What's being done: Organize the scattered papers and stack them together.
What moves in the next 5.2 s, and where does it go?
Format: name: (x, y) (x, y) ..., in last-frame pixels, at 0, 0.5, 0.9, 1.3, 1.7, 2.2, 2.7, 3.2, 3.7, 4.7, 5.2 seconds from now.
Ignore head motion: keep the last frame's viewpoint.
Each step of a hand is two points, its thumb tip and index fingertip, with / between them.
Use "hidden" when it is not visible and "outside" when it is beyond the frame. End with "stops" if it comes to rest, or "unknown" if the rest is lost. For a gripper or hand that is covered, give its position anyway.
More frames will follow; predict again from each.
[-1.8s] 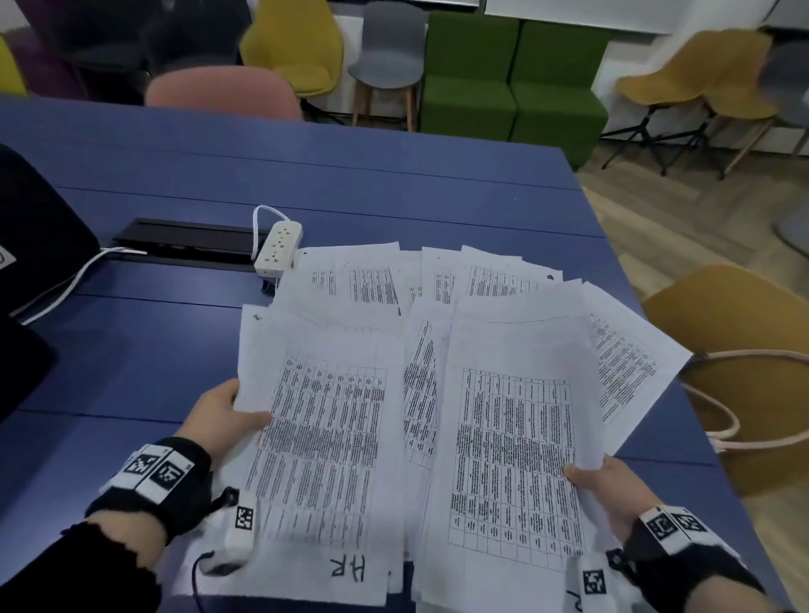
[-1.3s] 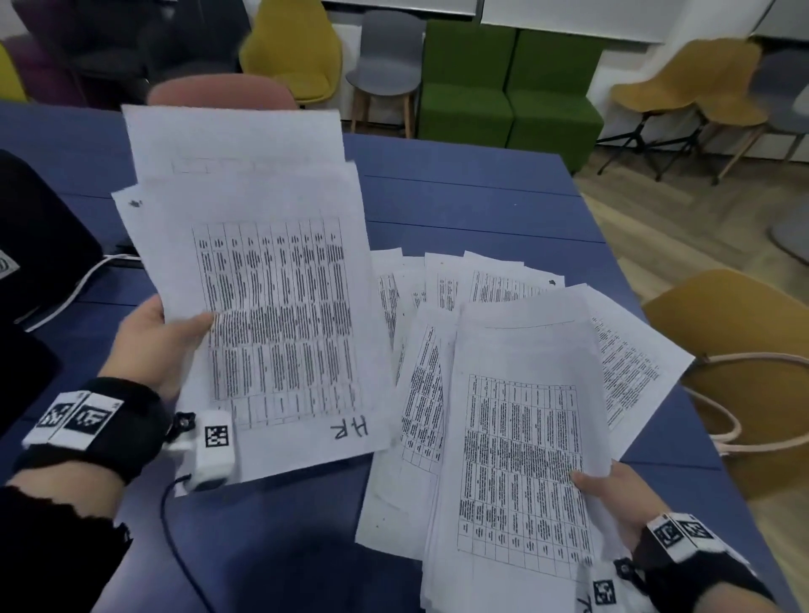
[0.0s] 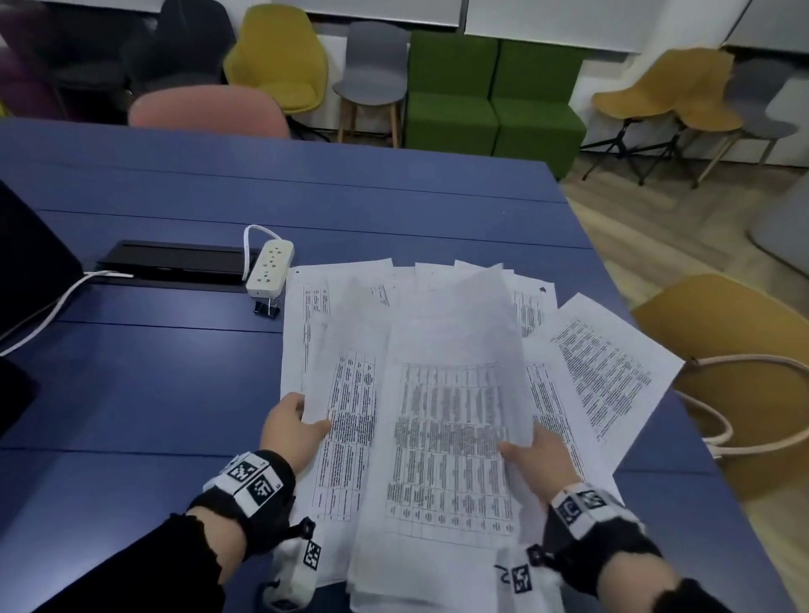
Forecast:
stack of printed papers marked H.R: (339, 436) (391, 445) (378, 443) (379, 447) (373, 429) (334, 432) (401, 432) (406, 434) (413, 439) (390, 413) (380, 395)
printed sheet marked H-R: (556, 423) (556, 423) (556, 423) (556, 423) (556, 423) (515, 436) (522, 445) (516, 443) hidden hidden hidden
printed sheet marked IT: (604, 377) (604, 377) (604, 377) (604, 377) (604, 377) (604, 377) (604, 377) (604, 377) (604, 377) (581, 385) (573, 381)
left hand: (326, 420)/(318, 408) (310, 404)/(320, 419) (326, 379)/(312, 391) (338, 455)/(324, 430) (327, 424)/(331, 403) (281, 443)/(289, 423) (349, 422)/(350, 407) (359, 422)/(353, 405) (364, 425)/(361, 409) (324, 428)/(333, 404) (321, 420)/(325, 393)
right hand: (500, 443)/(508, 434) (482, 427)/(468, 412) (455, 409)/(456, 395) (455, 434)/(455, 418) (457, 433)/(455, 426) (546, 459)/(587, 445) (503, 461)/(532, 435) (495, 461)/(501, 463) (505, 462)/(506, 464) (503, 403)/(492, 417) (501, 423)/(491, 390)

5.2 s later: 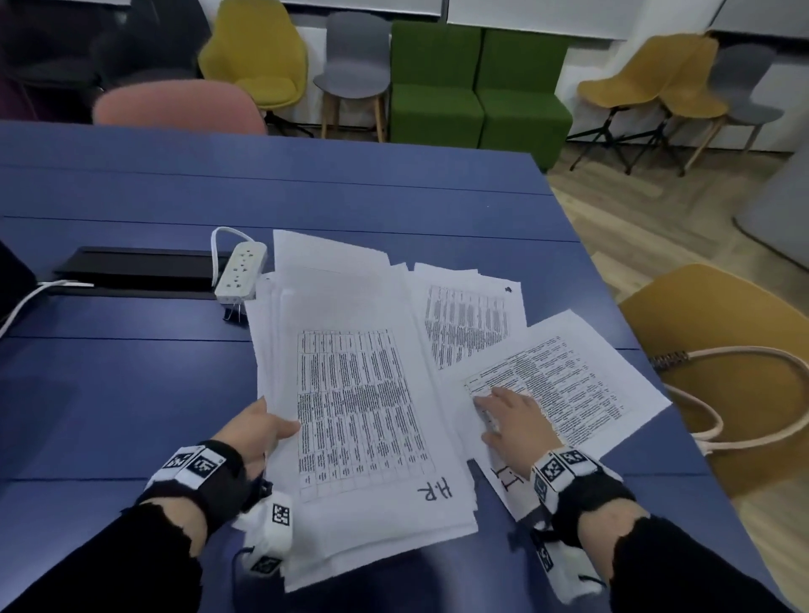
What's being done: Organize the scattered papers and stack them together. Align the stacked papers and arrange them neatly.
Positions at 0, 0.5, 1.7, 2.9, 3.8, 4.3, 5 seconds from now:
stack of printed papers marked H.R: (358, 404) (342, 471) (361, 409) (343, 401) (408, 438) (411, 447) (410, 430)
printed sheet marked IT: (550, 398) (579, 470) (504, 420) hidden hidden hidden hidden
printed sheet with dark corner mark: (469, 324) (474, 378) hidden hidden hidden hidden hidden
left hand: (295, 434)/(300, 404) (271, 519)/(290, 485) (301, 437)/(312, 406) (285, 429)/(302, 399) (332, 431)/(343, 399) (320, 381)/(343, 373) (327, 355)/(330, 378)
right hand: (485, 429)/(474, 395) (492, 521)/(473, 470) (505, 419)/(536, 407) (502, 421)/(531, 402) (493, 450)/(488, 444) (509, 398)/(506, 405) (494, 381)/(504, 380)

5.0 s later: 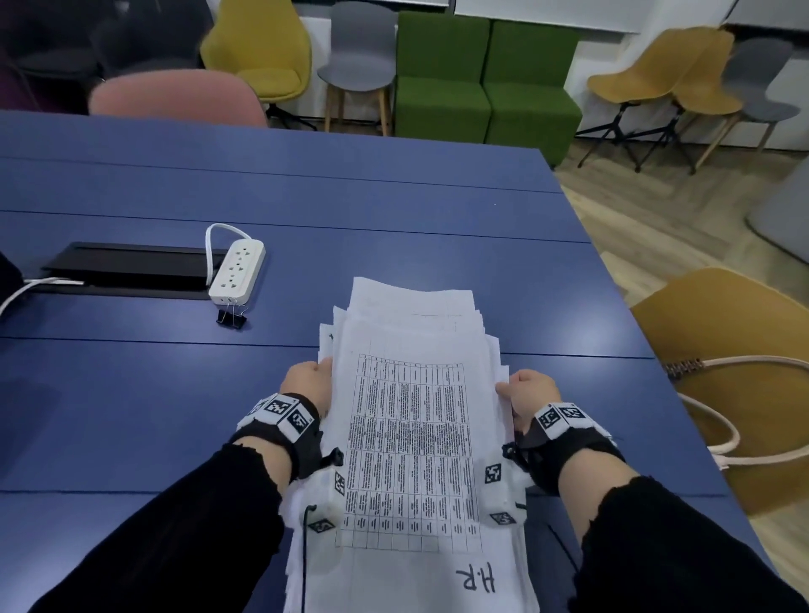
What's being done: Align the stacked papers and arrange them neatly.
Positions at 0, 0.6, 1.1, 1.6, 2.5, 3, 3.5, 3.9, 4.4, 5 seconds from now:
stack of printed papers marked H.R: (411, 442) (417, 451) (415, 460) (414, 473) (428, 486) (416, 472) (413, 461) (410, 455) (410, 450) (409, 445)
left hand: (325, 361)/(328, 386) (328, 365)/(327, 386) (309, 477)/(325, 487) (319, 511)/(322, 506) (318, 535)/(318, 515) (358, 408)/(341, 396) (316, 386)/(326, 391) (321, 375)/(323, 395) (324, 398)/(329, 408) (342, 406)/(344, 397)
right hand: (500, 390)/(512, 391) (493, 385)/(495, 421) (503, 507)/(517, 517) (487, 490)/(498, 481) (506, 515)/(498, 494) (496, 432)/(488, 423) (498, 399)/(495, 407) (483, 388)/(498, 400) (495, 414)/(490, 429) (504, 404)/(496, 415)

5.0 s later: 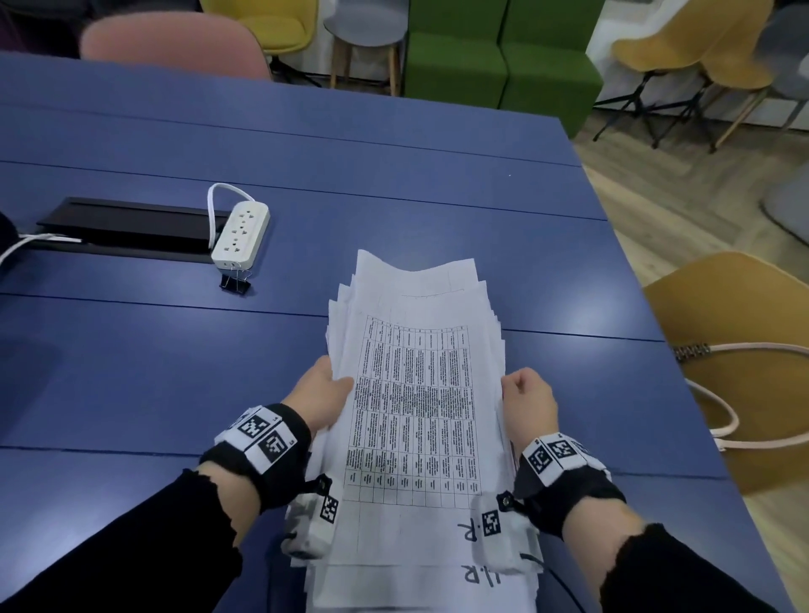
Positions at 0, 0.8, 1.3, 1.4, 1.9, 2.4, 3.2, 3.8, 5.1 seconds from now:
stack of printed papers marked H.R: (415, 417) (418, 431) (418, 439) (422, 440) (435, 431) (429, 427) (437, 418) (435, 446) (413, 429)
left hand: (348, 376)/(350, 367) (319, 466)/(331, 461) (329, 468)/(336, 464) (331, 466)/(338, 459) (347, 464)/(340, 449) (338, 451)/(327, 432) (355, 425)/(313, 446) (356, 412)/(328, 413) (343, 447)/(326, 454)
right hand: (511, 380)/(502, 391) (501, 466)/(508, 468) (491, 477)/(503, 459) (496, 480)/(507, 464) (507, 480)/(502, 456) (494, 471)/(503, 447) (514, 442)/(509, 429) (506, 482)/(507, 461) (503, 428)/(505, 434)

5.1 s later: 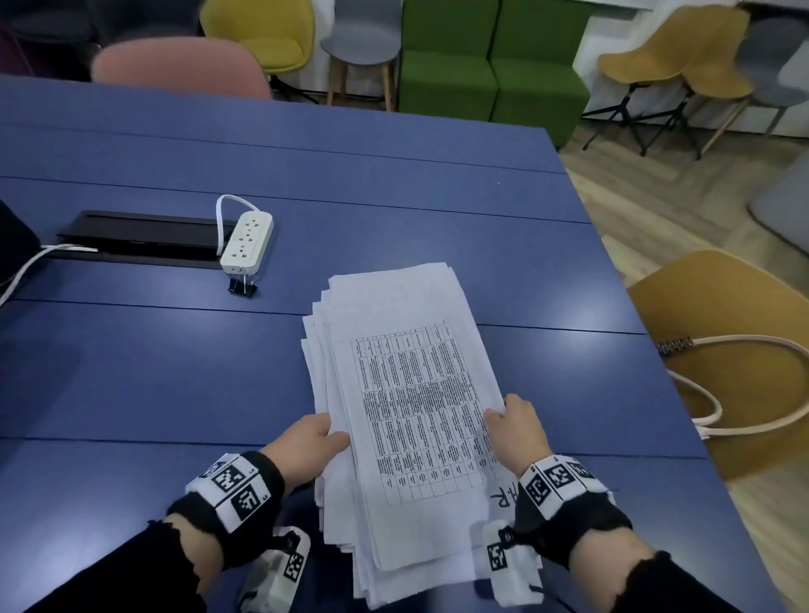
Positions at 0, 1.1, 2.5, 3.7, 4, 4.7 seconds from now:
stack of printed papers marked H.R: (411, 417) (424, 423) (533, 247) (519, 280) (513, 276) (523, 275)
left hand: (346, 434)/(331, 440) (368, 429)/(354, 410) (467, 258)/(454, 213) (476, 243)/(457, 191) (467, 248)/(447, 211) (471, 248)/(463, 203)
right hand: (495, 415)/(497, 420) (456, 410)/(466, 413) (596, 280)/(600, 240) (588, 249)/(592, 202) (602, 237)/(598, 204) (606, 246)/(607, 207)

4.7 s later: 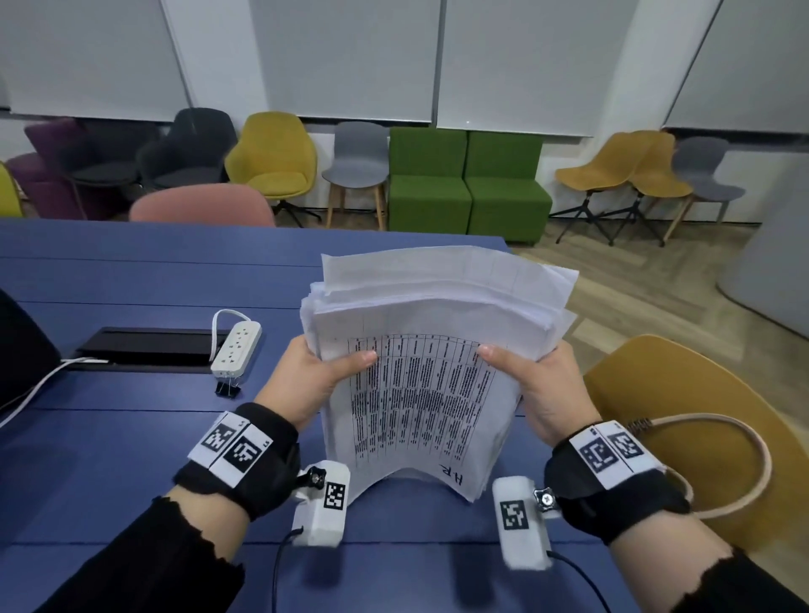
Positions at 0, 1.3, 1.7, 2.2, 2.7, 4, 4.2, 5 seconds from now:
stack of printed papers marked H.R: (423, 377) (422, 380) (421, 387) (416, 390) (413, 395) (392, 416) (386, 413) (378, 396)
left hand: (379, 359)/(376, 325) (373, 310)/(363, 282) (347, 250)/(338, 284) (374, 332)/(339, 287) (373, 369)/(366, 326) (338, 386)/(345, 363) (315, 381)/(313, 377) (296, 387)/(299, 372)
right hand: (481, 353)/(485, 322) (483, 323)/(491, 294) (523, 273)/(495, 318) (478, 338)/(496, 315) (463, 385)/(478, 346) (466, 383)/(468, 383) (478, 401)/(502, 381) (455, 412)/(458, 392)

